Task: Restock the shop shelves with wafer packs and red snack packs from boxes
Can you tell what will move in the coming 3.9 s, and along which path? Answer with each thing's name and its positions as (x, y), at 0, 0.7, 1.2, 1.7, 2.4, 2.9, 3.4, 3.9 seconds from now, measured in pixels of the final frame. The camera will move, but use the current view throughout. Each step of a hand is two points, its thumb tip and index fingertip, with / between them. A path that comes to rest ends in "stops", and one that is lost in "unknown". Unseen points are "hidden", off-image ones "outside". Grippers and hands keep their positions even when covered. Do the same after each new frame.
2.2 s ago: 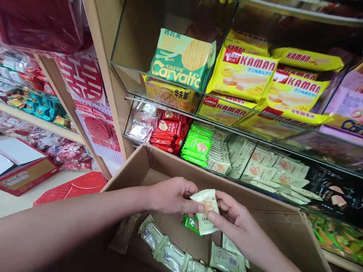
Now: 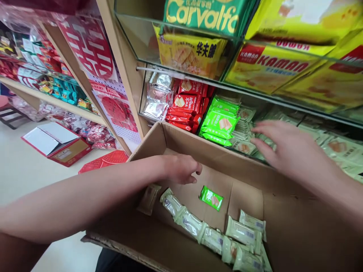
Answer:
pale green wafer pack: (213, 240) (216, 229) (255, 183) (246, 186) hidden hidden hidden hidden
left hand: (195, 182)/(200, 176) (206, 190)/(208, 185) (245, 173)/(223, 165) (237, 167)/(223, 174) (221, 181)/(227, 181) (217, 190)/(224, 193) (208, 188)/(212, 191) (209, 193)/(213, 196)
right hand: (252, 141)/(249, 134) (222, 230)/(212, 223) (270, 176)/(246, 174) (253, 173)/(246, 184) (254, 117)/(249, 114) (246, 109)/(243, 105) (250, 119)/(249, 122) (252, 229)/(233, 205)

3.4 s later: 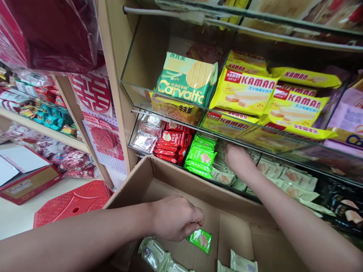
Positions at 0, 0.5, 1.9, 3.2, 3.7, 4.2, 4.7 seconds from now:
pale green wafer pack: (243, 263) hidden (221, 227) hidden hidden hidden hidden
pale green wafer pack: outside outside outside outside outside outside (224, 237)
left hand: (195, 229)/(200, 231) (196, 234)/(201, 239) (224, 212)/(218, 203) (193, 241)/(200, 236) (185, 236)/(194, 227) (185, 259)/(194, 245) (229, 229)/(221, 231)
right hand: (227, 155)/(227, 157) outside/(225, 248) (235, 263)/(229, 248) (220, 147)/(223, 144) (231, 162)/(232, 161) outside (219, 227)/(220, 231)

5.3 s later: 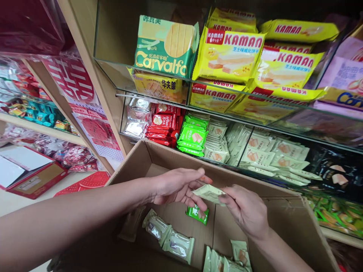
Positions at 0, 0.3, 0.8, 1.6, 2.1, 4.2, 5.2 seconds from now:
pale green wafer pack: (210, 194) (211, 187) (210, 186) hidden hidden hidden hidden
left hand: (208, 173)/(214, 185) (210, 198)/(211, 174) (205, 198)/(204, 177) (198, 219)/(206, 213) (184, 226)/(196, 218) (196, 232)/(204, 211) (208, 200)/(199, 210)
right hand: (221, 195)/(219, 195) (228, 187)/(228, 176) (219, 185)/(218, 175) (217, 128)/(215, 127) (213, 129)/(212, 126) (196, 226)/(195, 230) (204, 227)/(202, 225)

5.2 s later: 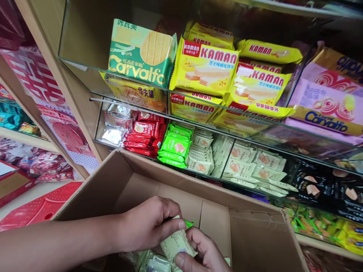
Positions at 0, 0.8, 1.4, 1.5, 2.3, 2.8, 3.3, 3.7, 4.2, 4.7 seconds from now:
pale green wafer pack: (178, 245) (191, 219) (194, 221) (197, 217) (179, 227) (184, 241) (206, 148) (201, 142) hidden hidden
left hand: (186, 223)/(175, 236) (185, 197)/(174, 212) (186, 202)/(179, 217) (186, 200)/(180, 215) (187, 221)/(178, 203) outside/(185, 237) (173, 243)/(188, 222) (167, 259)/(186, 238) (161, 262)/(180, 250) outside
right hand: (179, 258)/(179, 252) (208, 222)/(204, 226) (214, 221)/(210, 225) (215, 222)/(211, 224) (194, 230)/(192, 222) (188, 245)/(187, 234) (211, 152)/(211, 144) (200, 144)/(208, 139) (199, 143)/(202, 141) (200, 141)/(201, 138)

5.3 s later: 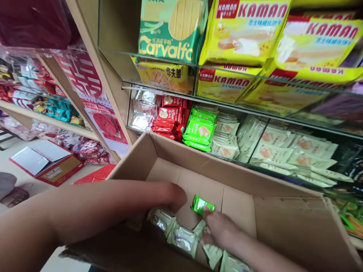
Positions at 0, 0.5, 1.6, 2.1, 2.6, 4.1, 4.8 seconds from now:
pale green wafer pack: (209, 243) (214, 195) (231, 132) hidden hidden hidden hidden
pale green wafer pack: (183, 240) (183, 240) (183, 240) (183, 240) (183, 240) (223, 177) (228, 170)
left hand: (174, 214)/(178, 210) (219, 200)/(222, 185) (225, 209)/(228, 203) (211, 220)/(225, 219) (194, 221)/(200, 215) (224, 153)/(235, 178) (224, 172)/(225, 148)
right hand: (208, 242)/(205, 223) (217, 212)/(210, 184) (239, 135)/(235, 121) (222, 129)/(224, 125) unknown

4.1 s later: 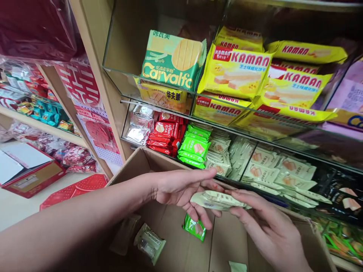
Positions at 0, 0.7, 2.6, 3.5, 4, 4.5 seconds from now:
pale green wafer pack: (218, 200) (223, 192) hidden hidden hidden hidden
pale green wafer pack: (150, 243) (150, 243) hidden (228, 198) (223, 191) (239, 174)
left hand: (221, 176)/(230, 200) (220, 194)/(220, 168) unknown
right hand: (235, 210)/(233, 196) (241, 197)/(244, 181) unknown

